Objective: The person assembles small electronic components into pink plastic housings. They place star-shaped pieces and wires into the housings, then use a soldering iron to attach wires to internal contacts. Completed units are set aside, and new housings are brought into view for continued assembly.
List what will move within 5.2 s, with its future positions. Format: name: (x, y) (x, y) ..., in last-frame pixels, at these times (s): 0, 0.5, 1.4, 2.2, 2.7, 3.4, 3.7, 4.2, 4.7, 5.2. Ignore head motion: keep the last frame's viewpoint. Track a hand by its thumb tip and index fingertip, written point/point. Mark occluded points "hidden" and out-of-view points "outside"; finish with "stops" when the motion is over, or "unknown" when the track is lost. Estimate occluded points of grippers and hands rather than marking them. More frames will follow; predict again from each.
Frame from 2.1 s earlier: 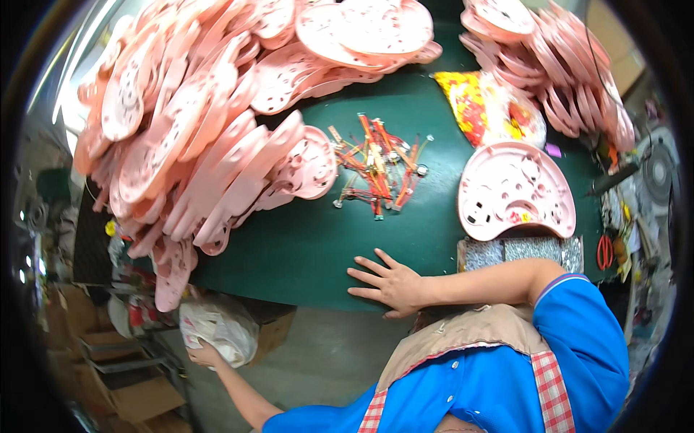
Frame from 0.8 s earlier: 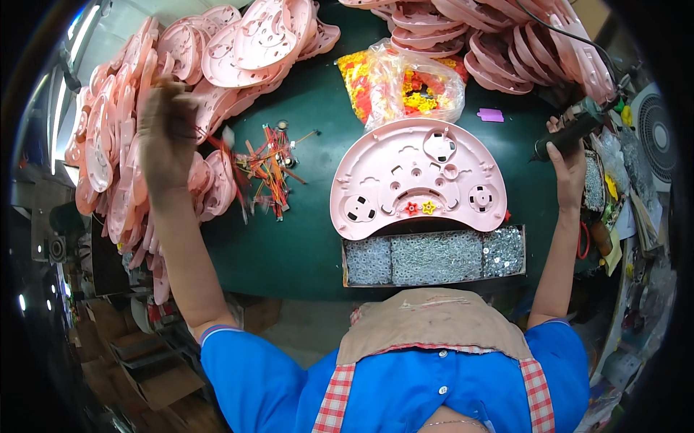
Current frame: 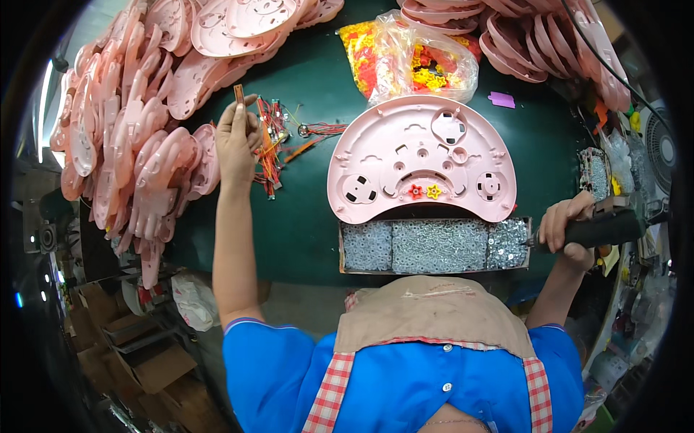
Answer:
dark green electric screwdriver: (594, 229) (550, 250) (529, 243) (511, 246) (516, 246) (511, 247) (538, 222) (536, 208) (507, 187) (522, 203)
orange circuit board with wire harness: (243, 108) (275, 192) (273, 187) (258, 202) (417, 249) (417, 260) (230, 234) (426, 188) stops
left hand: (238, 105)/(252, 97) (279, 180)/(275, 175) (297, 190)/(286, 191) (227, 191)/(233, 181) (434, 251)/(434, 238) (431, 255)/(427, 240) (202, 247)/(197, 195) (428, 194)/(428, 181) (430, 199)/(428, 190) (430, 195)/(430, 184)
right hand: (567, 255)/(571, 208) (518, 276)/(529, 225) (507, 262)/(517, 211) (469, 249)/(475, 247) (481, 252)/(502, 217) (479, 284)/(505, 235) (504, 251)/(534, 205) (495, 223)/(526, 189) (468, 192)/(491, 166) (486, 217)/(503, 176)

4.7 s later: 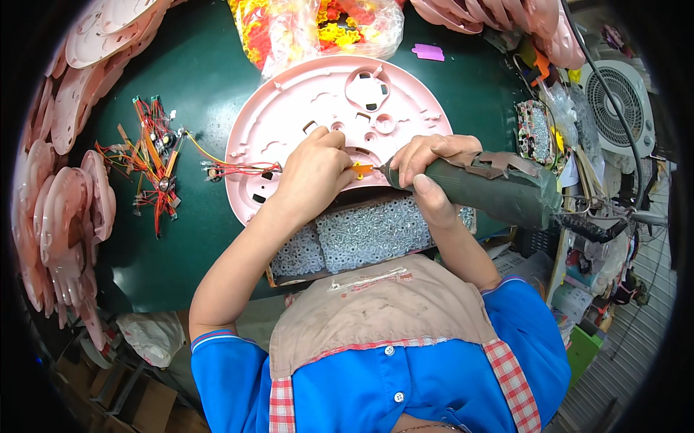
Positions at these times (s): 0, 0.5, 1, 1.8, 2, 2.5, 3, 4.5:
dark green electric screwdriver: (479, 188) (501, 208) (512, 240) (477, 196) (448, 184) (500, 212) (456, 187) (544, 222)
orange circuit board with wire harness: (349, 169) (348, 169) (342, 170) (339, 172) (334, 175) (322, 180) (322, 180) (361, 168)
left hand: (352, 177)/(349, 166) (352, 173)/(350, 159) (382, 221)/(387, 207) (322, 174)/(317, 166) (323, 177)/(320, 169) (350, 204)/(343, 196) (223, 177)/(216, 170) (374, 128)/(386, 113)
right hand: (410, 178)/(437, 141) (438, 210)/(458, 158) (462, 256)/(478, 217) (394, 197)/(416, 149) (374, 184)/(398, 141) (463, 240)/(483, 162) (370, 194)/(380, 164) (508, 213)/(524, 187)

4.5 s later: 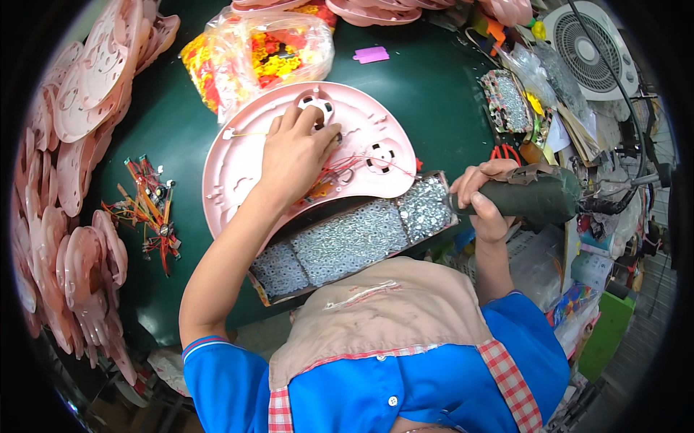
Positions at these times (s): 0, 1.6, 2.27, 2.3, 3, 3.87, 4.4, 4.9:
dark green electric screwdriver: (518, 196) (468, 117) (471, 108) (487, 120) (490, 157) (461, 140) (468, 144) (431, 117)
orange circuit board with wire harness: (320, 186) (342, 171) stops
left hand: (330, 145)/(337, 128) (417, 232)/(416, 223) (412, 222)/(413, 212) (403, 216)/(403, 204) (341, 179)/(333, 171) (331, 165)/(327, 156) (334, 157)/(322, 156) (346, 167)/(324, 150)
right hand: (474, 197)/(487, 163) (391, 113)/(408, 70) (397, 109)/(399, 65) (416, 116)/(420, 65) (441, 166)/(449, 90) (385, 141)/(402, 81) (392, 144)/(415, 81) (352, 120)/(360, 80)

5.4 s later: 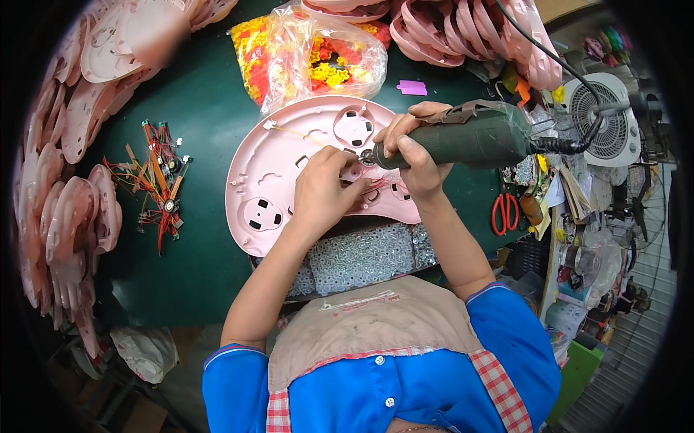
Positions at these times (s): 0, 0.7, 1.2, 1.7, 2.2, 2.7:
dark green electric screwdriver: (455, 141) (510, 147) (520, 122) stops
orange circuit board with wire harness: (371, 189) (371, 189) (337, 202) stops
left hand: (362, 182)/(352, 163) (377, 175)/(379, 160) (305, 178)/(306, 170) (286, 210)/(281, 205) (309, 187)/(305, 181) (303, 189)/(302, 184)
right hand: (395, 141)/(409, 107) (474, 124)/(492, 100) (383, 182)/(384, 175) (338, 161)/(334, 157) (337, 161)/(327, 152) (349, 152)/(341, 145)

